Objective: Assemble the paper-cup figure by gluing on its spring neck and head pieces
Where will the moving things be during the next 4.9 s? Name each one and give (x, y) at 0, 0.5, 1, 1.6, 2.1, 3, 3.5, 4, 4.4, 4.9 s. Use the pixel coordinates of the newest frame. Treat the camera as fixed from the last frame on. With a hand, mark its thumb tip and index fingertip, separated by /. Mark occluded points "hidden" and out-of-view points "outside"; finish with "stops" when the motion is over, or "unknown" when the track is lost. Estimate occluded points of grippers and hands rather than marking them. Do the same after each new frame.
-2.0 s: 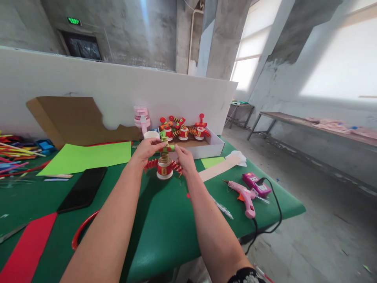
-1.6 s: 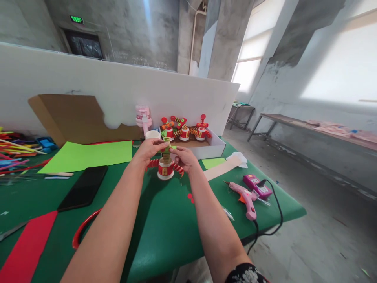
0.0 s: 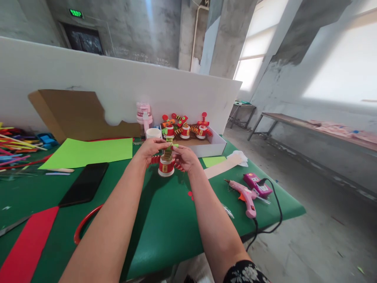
left hand: (174, 144)/(169, 144) (175, 143)/(169, 142) (171, 138)/(167, 137) (168, 131)/(166, 132) (165, 128)/(165, 130) (165, 135)/(162, 133) (173, 136)/(170, 133) (172, 134)/(168, 132) (169, 132)/(164, 127) (161, 132)/(159, 119)
right hand: (170, 147)/(172, 147) (169, 144)/(171, 147) (175, 141)/(174, 145) (179, 138)/(178, 145) (175, 139)/(177, 146) (171, 144)/(172, 143) (170, 145)/(172, 144) (172, 144)/(172, 141) (174, 141)/(174, 139) (178, 139)/(175, 139)

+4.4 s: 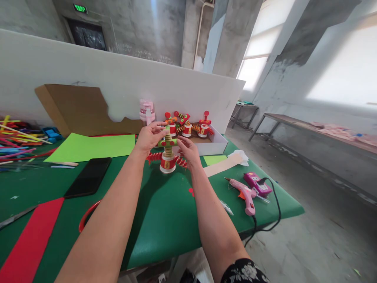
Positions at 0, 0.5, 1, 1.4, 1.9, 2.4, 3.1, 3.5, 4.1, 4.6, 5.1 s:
left hand: (172, 129)/(167, 124) (164, 128)/(162, 116) (165, 133)/(161, 131) (168, 136)/(163, 140) (174, 143)/(168, 142) (172, 144)/(167, 142) (173, 141)/(168, 143) (173, 141)/(168, 144) (163, 131)/(159, 139) (158, 126)/(156, 137) (165, 147)/(164, 139)
right hand: (176, 138)/(176, 136) (180, 136)/(177, 136) (171, 142)/(172, 138) (172, 141)/(178, 138) (173, 141)/(177, 139) (180, 136)/(180, 147) (174, 136)/(177, 148) (175, 137)/(177, 148) (181, 132)/(179, 143) (185, 133)/(181, 143) (175, 140)/(177, 145)

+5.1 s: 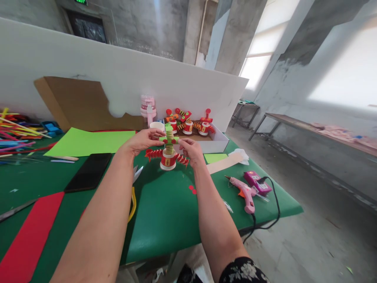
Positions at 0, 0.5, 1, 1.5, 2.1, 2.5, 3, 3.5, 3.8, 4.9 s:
red paper-cup figure with green spring neck: (168, 152) (169, 152) (168, 152) (169, 150) (172, 151) (172, 151) (166, 153) (163, 154) (160, 153) (156, 152)
left hand: (167, 144)/(165, 136) (167, 131)/(164, 132) (177, 131)/(173, 127) (176, 130)/(171, 128) (173, 132)/(163, 124) (181, 148)/(174, 128) (166, 146)/(172, 123) (165, 146)/(171, 126) (166, 147)/(173, 128) (160, 134)/(162, 124)
right hand: (176, 138)/(179, 142) (178, 138)/(180, 144) (175, 139)/(179, 137) (168, 141)/(173, 137) (170, 140)/(177, 136) (171, 148)/(177, 136) (177, 141)/(178, 137) (169, 143)/(173, 137) (166, 142)/(168, 137) (156, 163)/(156, 144)

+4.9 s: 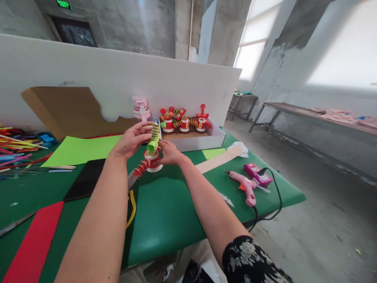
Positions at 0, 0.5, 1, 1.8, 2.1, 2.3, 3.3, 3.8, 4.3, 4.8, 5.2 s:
red paper-cup figure with green spring neck: (153, 153) (154, 153) (164, 157) stops
left hand: (154, 135)/(155, 124) (152, 132)/(155, 120) (157, 144)/(164, 130) (160, 138)/(163, 132) (161, 139)/(163, 132) (161, 138)/(163, 132) (162, 139)/(164, 134) stops
right hand: (154, 164)/(152, 145) (151, 162)/(152, 146) (163, 160)/(168, 143) (162, 148)/(165, 138) (164, 145)/(166, 140) unknown

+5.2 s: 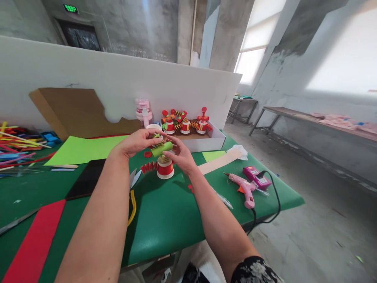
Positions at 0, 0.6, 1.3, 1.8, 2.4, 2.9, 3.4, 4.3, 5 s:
left hand: (166, 140)/(168, 136) (161, 140)/(165, 129) (164, 130)/(167, 128) (164, 130)/(167, 128) (149, 118)/(154, 127) (151, 116)/(159, 124) (159, 120)/(166, 128) (168, 146)/(171, 137) (168, 141)/(168, 134)
right hand: (162, 152)/(165, 136) (164, 150)/(166, 138) (165, 149)/(169, 144) (166, 148)/(169, 141) (176, 138)/(172, 138) (171, 143)/(171, 139) (167, 153)/(169, 143) (166, 150)/(168, 143) (167, 149)/(168, 144)

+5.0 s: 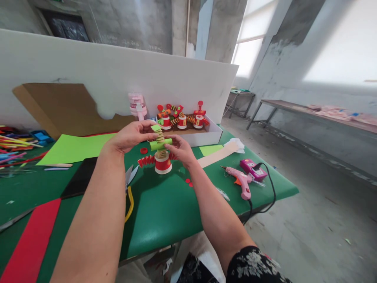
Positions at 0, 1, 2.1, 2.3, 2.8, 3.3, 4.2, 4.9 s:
pink hot glue gun: (241, 178) (240, 179) (209, 164) (193, 156) (181, 150) (180, 150) (182, 150) (188, 151)
right hand: (163, 144)/(164, 139) (240, 161)/(238, 159) (206, 166)/(204, 172) (185, 157)/(184, 165) (173, 153)/(176, 163) (170, 152)/(175, 160) (172, 153)/(176, 159) (183, 149)/(184, 158)

